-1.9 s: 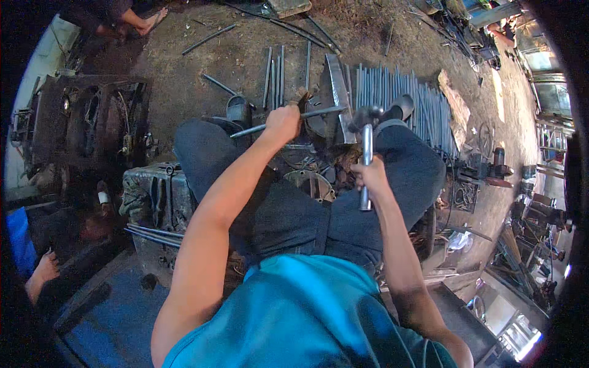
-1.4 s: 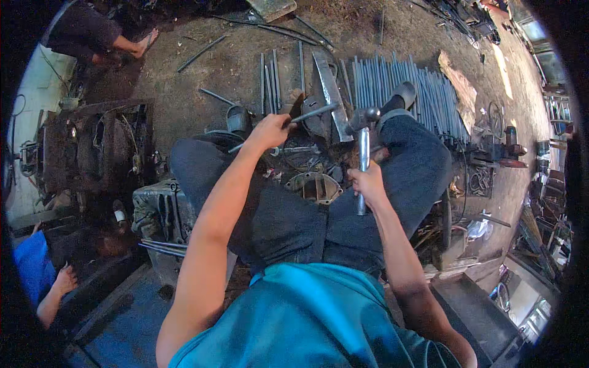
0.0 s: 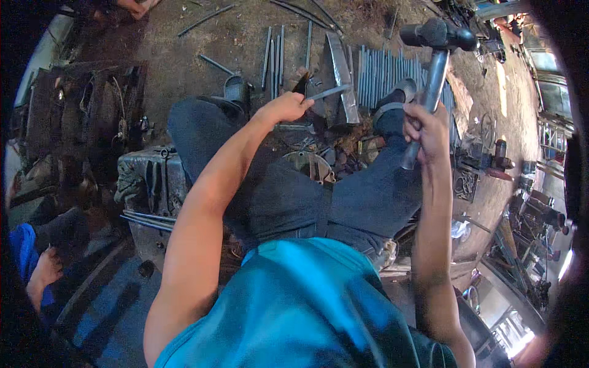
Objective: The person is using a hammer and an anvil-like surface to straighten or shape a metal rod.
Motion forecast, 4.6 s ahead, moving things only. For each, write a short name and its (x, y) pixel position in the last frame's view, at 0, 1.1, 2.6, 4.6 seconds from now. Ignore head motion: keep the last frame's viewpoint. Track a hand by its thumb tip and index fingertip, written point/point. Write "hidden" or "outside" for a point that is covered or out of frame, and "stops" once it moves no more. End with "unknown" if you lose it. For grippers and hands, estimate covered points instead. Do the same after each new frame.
ball-peen hammer with steel handle: (433, 85) (364, 136) (362, 132) (405, 95)
grey steel rod: (296, 103) (322, 100) (291, 97) (289, 94)
left hand: (313, 102)/(299, 107) (334, 103)/(322, 103) (310, 95)/(296, 93) (295, 89)/(295, 89)
right hand: (404, 106)/(414, 105) (348, 156)/(352, 150) (351, 138)/(353, 140) (386, 107)/(388, 100)

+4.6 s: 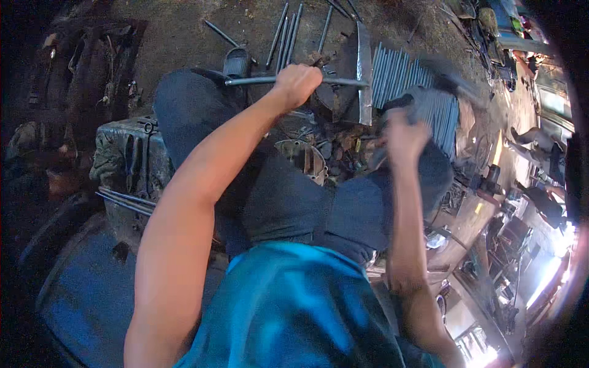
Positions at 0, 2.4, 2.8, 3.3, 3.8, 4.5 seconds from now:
ball-peen hammer with steel handle: (423, 106) hidden (420, 115) (377, 135) (373, 136) (504, 108)
grey steel rod: (297, 80) (311, 90) (303, 90) (305, 83) (305, 94) (285, 89)
left hand: (305, 76)/(305, 76) (308, 98)/(306, 89) (311, 92)/(313, 86) (317, 88)/(308, 79) (325, 92)/(311, 88) (297, 89)/(295, 84)
right hand: (402, 114)/(405, 107) (545, 190)/(536, 179) (409, 124)/(409, 128) (373, 140)/(370, 148) (370, 142)/(366, 147) (525, 100)/(502, 102)

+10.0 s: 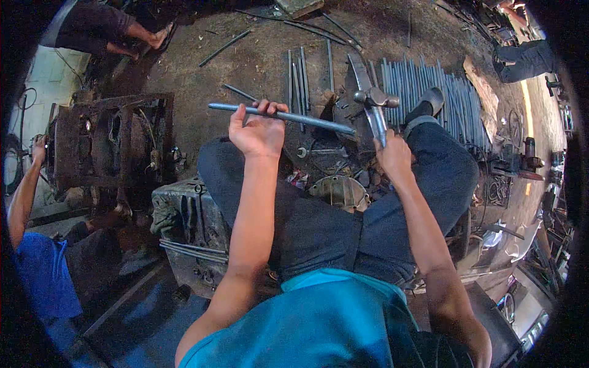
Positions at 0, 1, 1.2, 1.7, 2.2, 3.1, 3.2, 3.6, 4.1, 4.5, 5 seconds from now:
ball-peen hammer with steel handle: (378, 124) (374, 119) (363, 122) (355, 124) (370, 115) (373, 122) (387, 127) hidden hidden hidden hidden
grey steel rod: (282, 115) (298, 120) (298, 119) (280, 124) (290, 122) (302, 116) (314, 106) (456, 102) (505, 176) (500, 176) (498, 177)
left hand: (240, 106)/(254, 107) (263, 103)/(275, 107) (263, 103)/(277, 106) (246, 111)/(258, 114) (256, 106)/(268, 110) (255, 102)/(269, 110) (256, 93)/(272, 106) (300, 31)/(315, 94) (385, 97)/(397, 156) (337, 92)/(384, 114) (382, 180)/(372, 142)
right hand: (377, 141)/(389, 138) (372, 137)/(385, 130) (368, 138)/(378, 128) (364, 139)/(371, 129) (373, 129)/(384, 125) (400, 100)/(392, 103) (425, 91)/(397, 88) (523, 101)/(511, 60) (536, 145)/(532, 90) (545, 156)/(543, 98) (544, 161)/(547, 106)

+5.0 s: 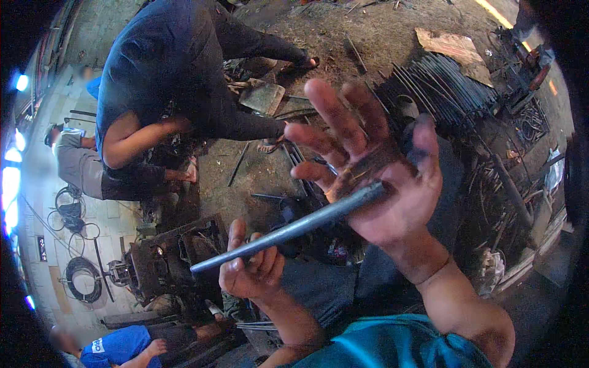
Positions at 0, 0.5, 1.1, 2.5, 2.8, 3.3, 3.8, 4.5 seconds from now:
grey steel rod: (290, 230) (271, 227) (267, 213) (263, 223) (266, 230) (276, 218) (320, 207) (310, 195)
left hand: (231, 262)/(233, 244) (280, 221)/(268, 216) (174, 284)/(168, 232) (178, 267)/(175, 216) (180, 262)/(176, 216) (197, 238)/(191, 203) (287, 197)/(286, 177) (256, 210)/(259, 183)
right hand: (431, 113)/(342, 72) (428, 91)/(411, 94) (411, 87)/(408, 89) (409, 95)/(371, 52) (407, 100)/(365, 46) (412, 99)/(349, 58) (390, 138)/(301, 95) (381, 111)/(316, 92)

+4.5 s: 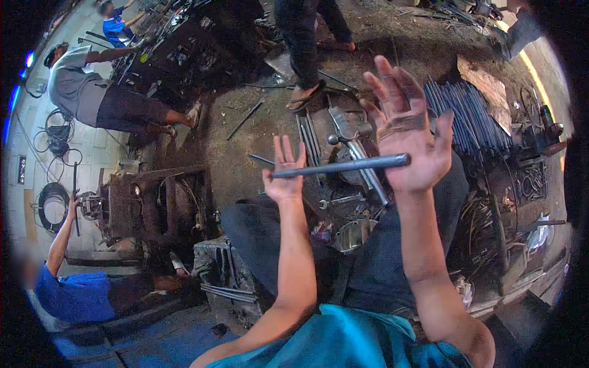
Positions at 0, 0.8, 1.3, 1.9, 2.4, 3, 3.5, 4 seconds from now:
grey steel rod: (339, 167) (368, 208) (380, 209) (296, 130) (299, 137) (318, 159) hidden hidden
left hand: (263, 168)/(275, 141) (369, 186)/(290, 77) (390, 194)/(350, 80) (195, 129)/(214, 113) (299, 191)/(320, 184) (316, 176)/(314, 173) (320, 122)/(321, 121) (339, 120)/(336, 113)
right hand: (452, 112)/(400, 68) (356, 150)/(325, 154) (378, 138)/(351, 133) (420, 106)/(383, 84) (301, 35)/(293, 39) (390, 126)/(394, 117) (391, 140)/(398, 135) (416, 139)/(420, 139)

